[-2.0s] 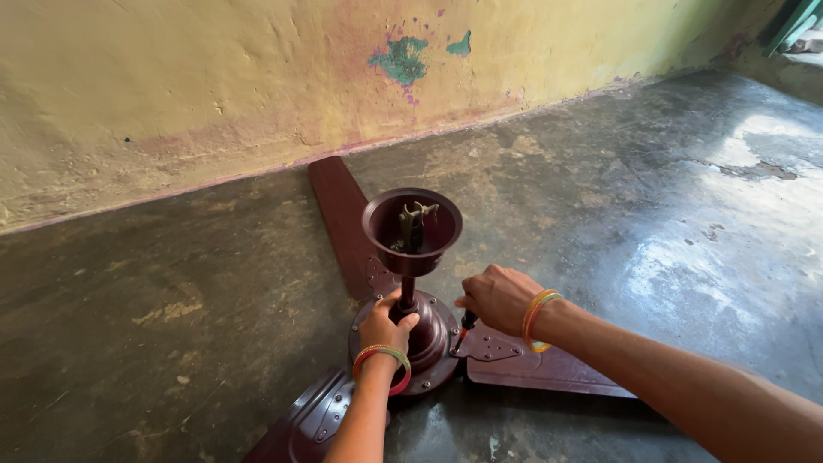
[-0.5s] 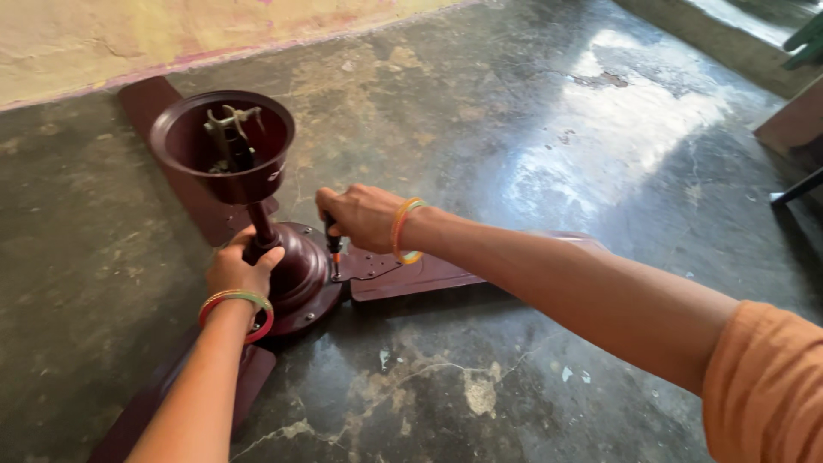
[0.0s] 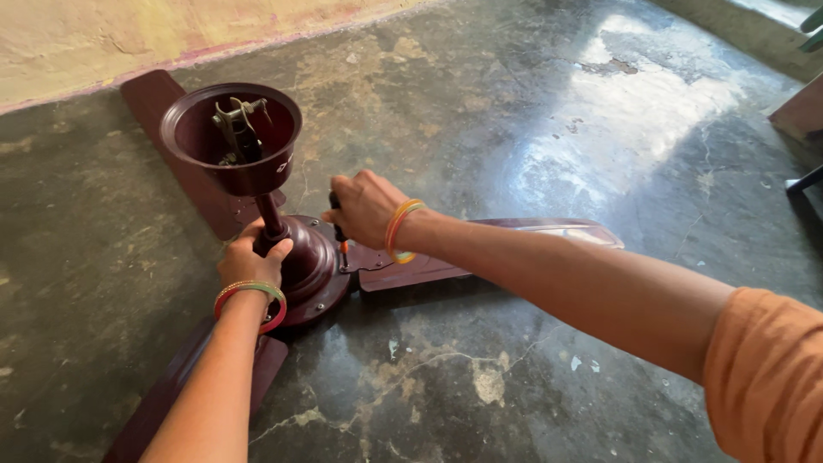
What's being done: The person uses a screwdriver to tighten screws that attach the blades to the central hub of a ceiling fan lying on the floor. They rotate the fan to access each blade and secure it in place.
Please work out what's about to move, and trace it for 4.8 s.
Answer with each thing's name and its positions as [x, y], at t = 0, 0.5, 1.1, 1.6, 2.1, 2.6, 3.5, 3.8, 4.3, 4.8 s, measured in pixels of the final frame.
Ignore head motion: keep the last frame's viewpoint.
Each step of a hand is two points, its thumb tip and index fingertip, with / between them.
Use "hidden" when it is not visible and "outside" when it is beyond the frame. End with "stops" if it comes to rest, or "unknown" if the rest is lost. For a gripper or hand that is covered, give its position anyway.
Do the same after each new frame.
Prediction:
screwdriver with black and orange handle: [341, 237] [353, 237] [347, 240] [355, 237] [358, 242] [353, 250] [343, 236] [348, 242] [343, 242] [347, 237]
right hand: [325, 219]/[349, 208] [342, 221]/[361, 215] [361, 223]/[348, 212] [348, 220]/[382, 213] [365, 233]/[365, 222] [348, 239]/[365, 231] [347, 213]/[338, 210] [347, 218]/[352, 211] [330, 227]/[347, 217] [347, 232]/[365, 225]

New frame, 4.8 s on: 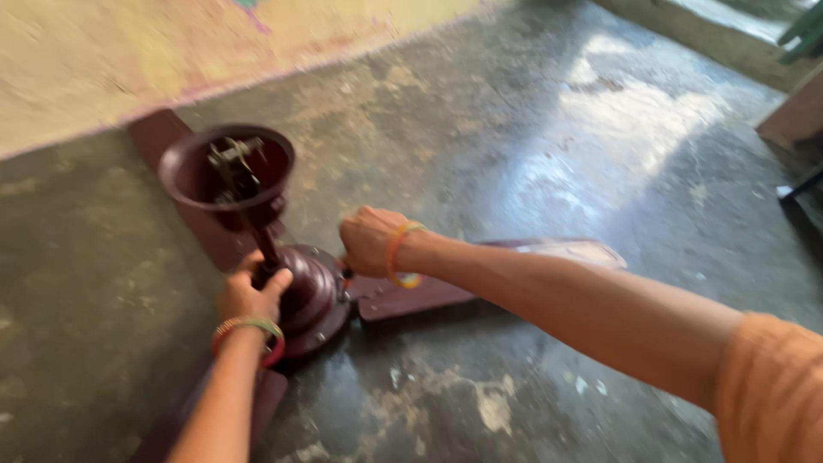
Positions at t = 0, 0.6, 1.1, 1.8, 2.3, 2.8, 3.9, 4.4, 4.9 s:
right hand: [347, 267]/[364, 258] [360, 252]/[351, 246] [371, 252]/[348, 268] [365, 253]/[347, 265] [361, 253]/[343, 253] [351, 269]/[337, 252] [324, 267]/[325, 250] [320, 255]/[333, 238] [331, 248]/[332, 234]

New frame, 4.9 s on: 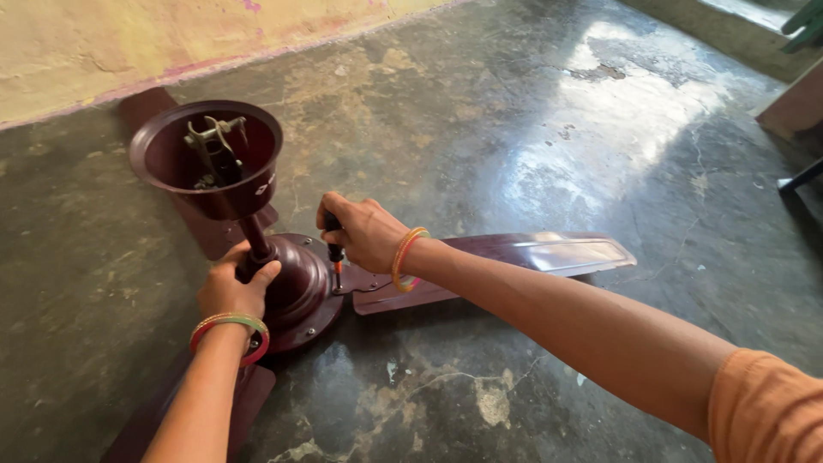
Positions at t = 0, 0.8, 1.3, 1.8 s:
screwdriver with black and orange handle: [336, 252] [327, 253] [323, 249] [343, 223]
right hand: [323, 235]/[324, 220] [310, 243]/[327, 224] [308, 244]/[323, 219] [346, 208]/[346, 199]

